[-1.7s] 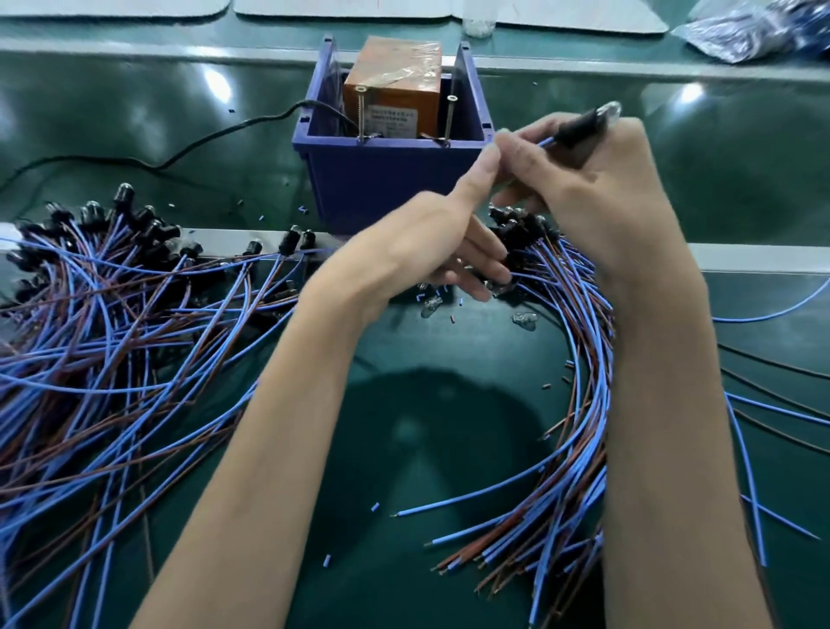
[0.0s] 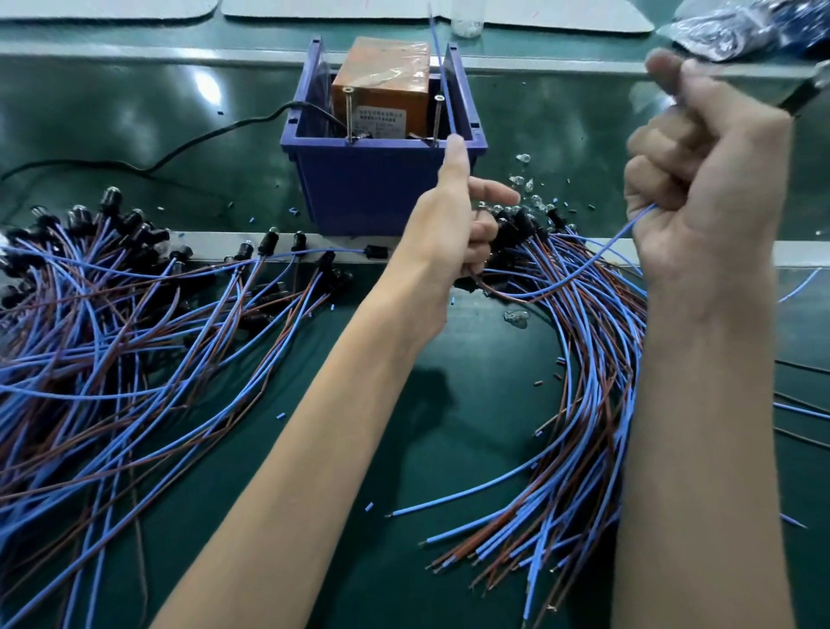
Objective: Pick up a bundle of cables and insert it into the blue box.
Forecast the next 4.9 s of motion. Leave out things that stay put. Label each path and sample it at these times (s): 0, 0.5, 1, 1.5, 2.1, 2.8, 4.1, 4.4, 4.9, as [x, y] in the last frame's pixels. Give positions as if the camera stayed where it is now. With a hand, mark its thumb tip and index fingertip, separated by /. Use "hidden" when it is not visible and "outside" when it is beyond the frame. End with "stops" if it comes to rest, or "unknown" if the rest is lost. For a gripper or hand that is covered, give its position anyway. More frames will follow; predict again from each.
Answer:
blue and brown cable with bulb: hidden [517, 323] [521, 350] [514, 363] [474, 286] [435, 272] [435, 278] [427, 268] [423, 262]

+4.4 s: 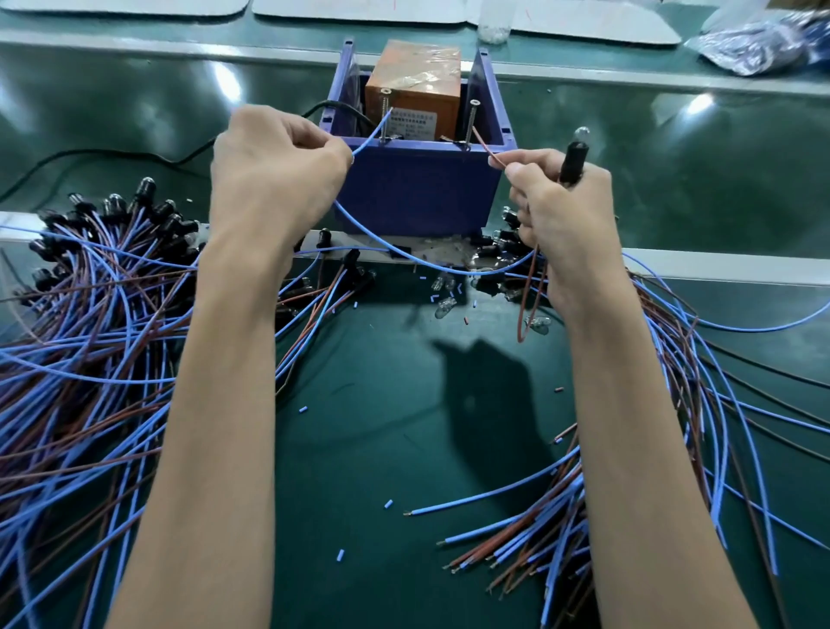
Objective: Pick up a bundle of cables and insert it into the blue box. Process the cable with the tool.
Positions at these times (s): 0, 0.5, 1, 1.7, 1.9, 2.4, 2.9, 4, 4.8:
blue and brown cable with bulb: [454, 271] [454, 266] [454, 268] [471, 333] [519, 289] [630, 391] [590, 397] stops
blue and brown cable with bulb: [283, 373] [283, 373] [283, 373] [283, 373] [283, 373] [283, 373] hidden [335, 297] [451, 234]
left hand: [339, 143]/[354, 157] [330, 139]/[335, 142] [329, 143]/[335, 148] [444, 216]/[428, 126] [534, 306]/[499, 312] [563, 408]/[569, 435] [405, 282]/[377, 254] [421, 222]/[398, 217] [535, 190]/[518, 278]
right hand: [512, 174]/[488, 165] [508, 171]/[494, 167] [506, 174]/[486, 171] [571, 121]/[536, 217] [589, 119]/[574, 171] [558, 213]/[560, 232] [571, 261]/[590, 235] [432, 202]/[442, 258] [534, 125]/[526, 141]

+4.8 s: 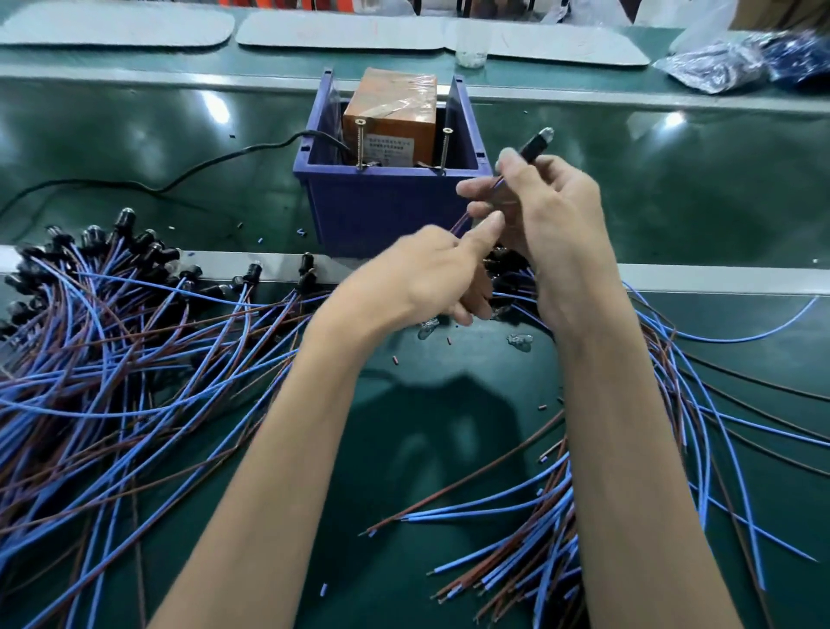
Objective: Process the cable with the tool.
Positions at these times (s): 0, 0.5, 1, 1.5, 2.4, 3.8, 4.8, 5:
blue and brown cable with bulb: [421, 259] [395, 184] [375, 182] [332, 187] [387, 229] [443, 291] [438, 295] [436, 295]
left hand: [505, 212]/[494, 297] [380, 121]/[410, 148] [343, 130]/[384, 142] [265, 141]/[303, 138] [293, 130]/[337, 131] [444, 162]/[468, 172] [443, 193]/[440, 176] [424, 182]/[420, 169]
right hand: [502, 151]/[495, 166] [550, 134]/[524, 149] [539, 142]/[512, 159] [560, 147]/[537, 156] [589, 136]/[562, 142] [440, 240]/[444, 233] [450, 222]/[456, 225] [450, 217]/[455, 221]

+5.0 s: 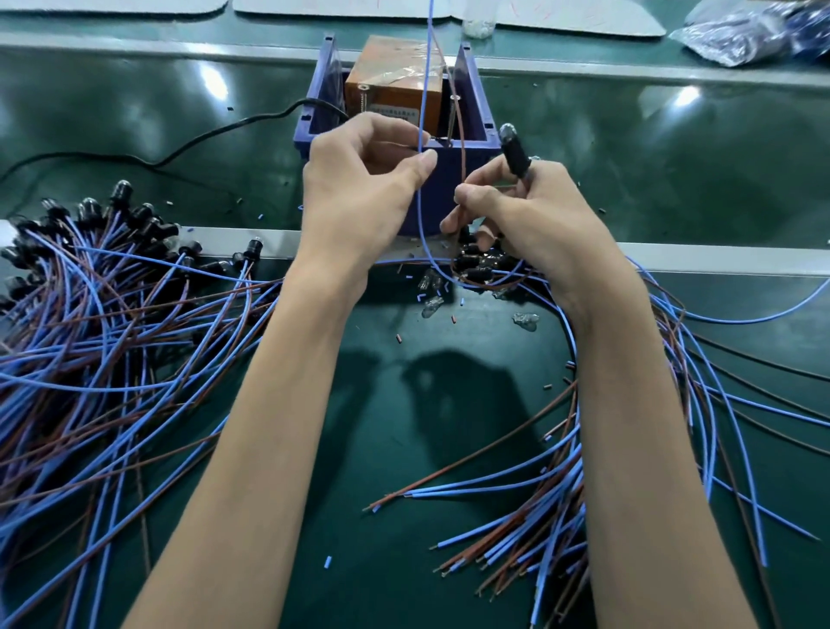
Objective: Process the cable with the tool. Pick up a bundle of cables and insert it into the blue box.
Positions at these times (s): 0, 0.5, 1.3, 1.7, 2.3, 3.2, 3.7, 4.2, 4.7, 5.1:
blue and brown cable with bulb: [444, 270] [449, 270] [445, 263] [442, 281] [432, 299] [432, 314] [432, 315] [445, 325] [470, 360] [519, 315]
left hand: [431, 153]/[428, 138] [424, 148]/[415, 134] [373, 183]/[364, 175] [364, 212]/[370, 179] [370, 242]/[385, 227] [366, 240]/[395, 236] [376, 238]/[397, 233] [375, 253]/[394, 264] [467, 253]/[443, 276] [564, 340]/[508, 332]
right hand: [458, 190]/[463, 194] [462, 185]/[467, 191] [494, 175]/[486, 171] [486, 173]/[475, 160] [481, 193]/[471, 198] [462, 210]/[460, 217] [460, 209]/[455, 217] [481, 155]/[466, 209] [587, 113]/[548, 217] [591, 133]/[576, 164]

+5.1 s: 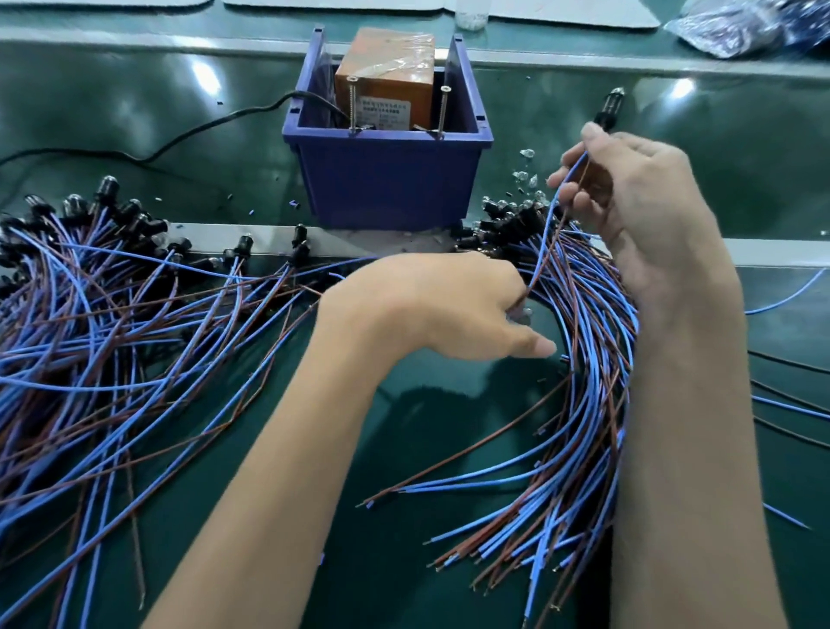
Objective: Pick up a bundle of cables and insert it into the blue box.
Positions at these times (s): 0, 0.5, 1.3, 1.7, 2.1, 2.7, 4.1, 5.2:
blue and brown cable with bulb: [512, 309] [539, 341] [556, 400] [554, 392] stops
blue and brown cable with bulb: [240, 327] [240, 327] [240, 327] [248, 323] [255, 320] [387, 304] [482, 145] [476, 261]
left hand: [558, 333]/[501, 326] [549, 348]/[536, 338] [521, 360]/[477, 360] [333, 299]/[314, 258] [327, 264]/[320, 243] [505, 133]/[501, 99] [381, 145]/[406, 131] [473, 188]/[429, 157]
right hand: [583, 124]/[569, 155] [591, 124]/[582, 153] [539, 234]/[542, 253] [526, 229]/[548, 257] [536, 216]/[552, 249] [416, 230]/[412, 203] [681, 23]/[589, 96] [558, 71]/[526, 125]

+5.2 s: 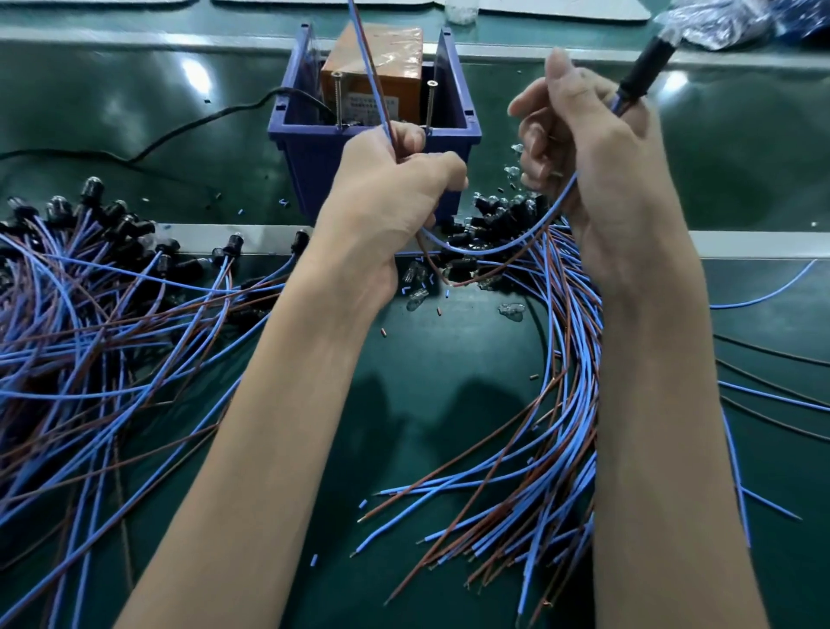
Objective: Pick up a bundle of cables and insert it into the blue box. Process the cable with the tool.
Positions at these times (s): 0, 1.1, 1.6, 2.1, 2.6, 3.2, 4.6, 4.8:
blue and brown cable with bulb: [460, 257] [448, 280] [434, 280] [412, 222] [410, 252] [409, 270] stops
left hand: [461, 184]/[415, 152] [398, 126]/[448, 137] [387, 107]/[414, 94] [297, 154]/[306, 124] [286, 177]/[317, 162] [299, 181]/[332, 146] [302, 152]/[344, 128] [303, 151]/[346, 127]
right hand: [544, 63]/[513, 119] [438, 167]/[423, 204] [419, 198]/[415, 198] [503, 145]/[489, 129] [494, 162]/[473, 134] [471, 159]/[444, 145] [476, 163]/[454, 146] [479, 165]/[455, 161]

